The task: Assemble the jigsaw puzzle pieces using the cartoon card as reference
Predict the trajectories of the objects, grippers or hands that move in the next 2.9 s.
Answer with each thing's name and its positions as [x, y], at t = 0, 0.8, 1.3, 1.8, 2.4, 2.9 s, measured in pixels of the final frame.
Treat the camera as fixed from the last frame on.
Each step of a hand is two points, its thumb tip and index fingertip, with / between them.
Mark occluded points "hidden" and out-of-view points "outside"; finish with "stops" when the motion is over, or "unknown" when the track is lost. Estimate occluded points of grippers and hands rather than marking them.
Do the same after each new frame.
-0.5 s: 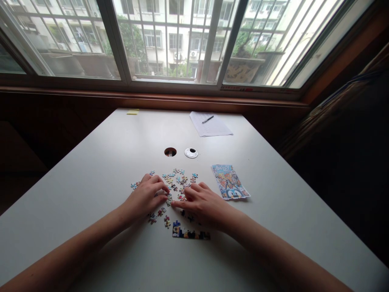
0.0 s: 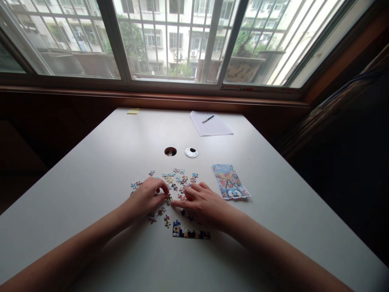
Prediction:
left hand: [164, 195]/[167, 195] [166, 193]/[168, 196] [170, 195]/[170, 198] [159, 199]/[171, 200] [159, 200]/[172, 202] [159, 201]/[174, 202]
right hand: [186, 209]/[172, 204] [187, 210]/[172, 204] [186, 209]/[172, 202] [186, 209]/[172, 204] [192, 193]/[183, 190] [204, 180]/[195, 179]

